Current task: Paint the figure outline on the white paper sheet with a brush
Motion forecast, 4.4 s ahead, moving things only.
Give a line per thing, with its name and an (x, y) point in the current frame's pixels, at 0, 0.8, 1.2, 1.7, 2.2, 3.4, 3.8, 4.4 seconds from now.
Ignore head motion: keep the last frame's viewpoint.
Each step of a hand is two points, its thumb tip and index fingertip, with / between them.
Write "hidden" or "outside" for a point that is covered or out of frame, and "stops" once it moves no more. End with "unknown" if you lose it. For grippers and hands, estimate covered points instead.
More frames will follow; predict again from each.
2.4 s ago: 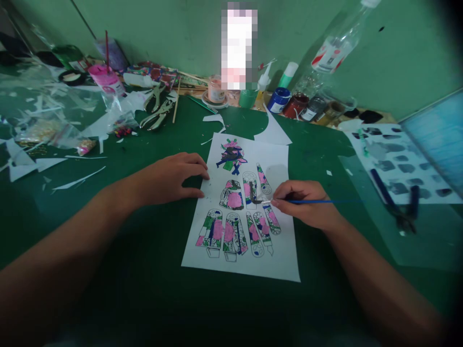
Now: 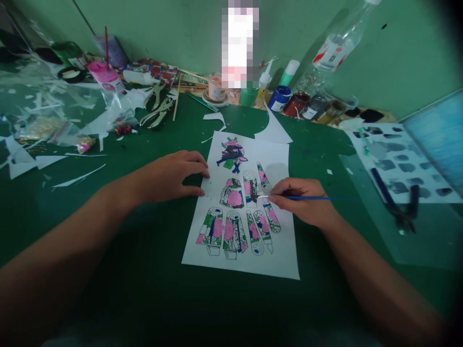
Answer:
blue-handled paintbrush: (300, 198) (301, 196) (300, 194) (301, 195) (301, 196) (319, 189) (316, 191) (311, 193)
right hand: (269, 198)/(274, 199) (267, 196)/(272, 196) (268, 192)/(272, 193) (270, 197)/(273, 196) (270, 199)/(274, 197) (285, 184)/(287, 189) (283, 188)/(287, 191) (278, 194)/(279, 193)

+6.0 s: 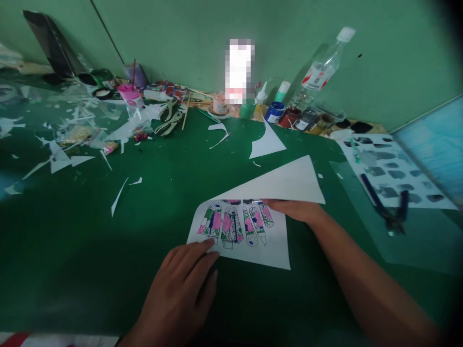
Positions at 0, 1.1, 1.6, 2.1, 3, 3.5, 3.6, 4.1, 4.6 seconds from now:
blue-handled paintbrush: hidden (293, 201) (293, 201) (292, 201) (292, 193) stops
left hand: (213, 269)/(221, 256) (206, 191)/(214, 184) stops

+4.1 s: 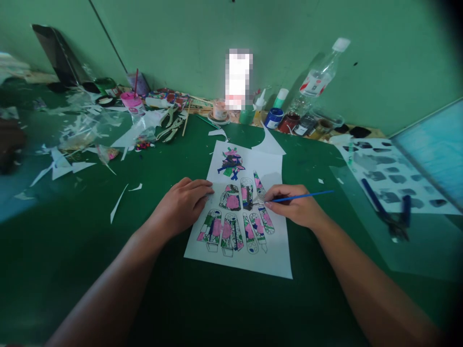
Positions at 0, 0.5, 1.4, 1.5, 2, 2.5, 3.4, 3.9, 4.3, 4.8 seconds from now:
blue-handled paintbrush: (292, 198) (293, 198) (295, 199) (294, 199) (293, 201) (291, 201) (291, 202) (295, 197) (296, 193) (308, 185)
right hand: (266, 206)/(265, 205) (267, 206)/(267, 206) (270, 206)/(270, 206) (270, 206)/(271, 207) (267, 209)/(268, 209) (265, 210)/(265, 210) (266, 210)/(266, 211) (269, 206)/(270, 206) (271, 198)/(272, 196) (282, 182)/(283, 182)

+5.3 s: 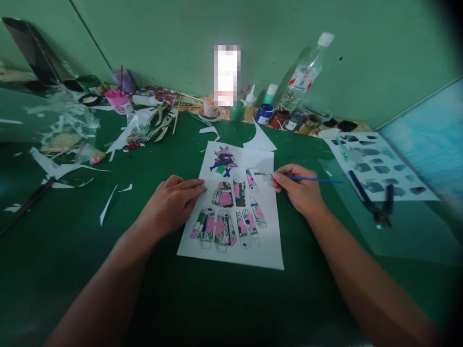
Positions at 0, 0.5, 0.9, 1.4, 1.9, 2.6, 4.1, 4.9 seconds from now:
blue-handled paintbrush: (297, 178) (291, 184) (277, 216) (294, 193) (303, 184) (300, 190) (293, 187) (279, 154)
white paper sheet with painted figure outlines: (235, 201) (233, 187) (231, 186) (224, 205) stops
left hand: (196, 198)/(207, 189) (196, 192)/(205, 181) (198, 191)/(205, 178) (194, 198)/(203, 181) (198, 196)/(204, 181) (199, 196)/(208, 182) (201, 196)/(208, 180) (191, 195)/(202, 182)
right hand: (272, 175)/(274, 176) (267, 184)/(268, 181) (248, 218)/(249, 216) (271, 184)/(273, 184) (281, 174)/(284, 173) (269, 185)/(273, 186) (267, 185)/(271, 188) (264, 146)/(258, 155)

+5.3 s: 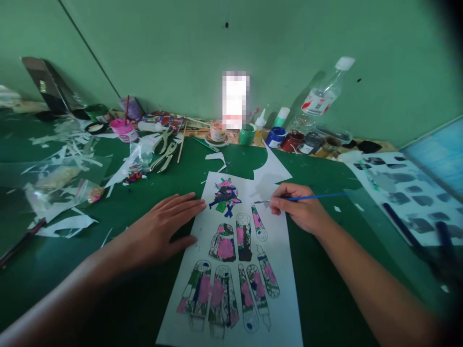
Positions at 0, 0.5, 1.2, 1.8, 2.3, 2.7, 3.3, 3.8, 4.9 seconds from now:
blue-handled paintbrush: (297, 199) (295, 198) (300, 188) (291, 190) (290, 189) (289, 189) (292, 189) (296, 193) (294, 199)
right hand: (270, 202)/(272, 204) (268, 203)/(269, 196) (288, 187)/(277, 183) (271, 195)/(269, 197) (268, 194)/(268, 200) (267, 196)/(267, 200) (275, 190)/(270, 193) (271, 195)/(271, 196) (268, 205)/(268, 205)

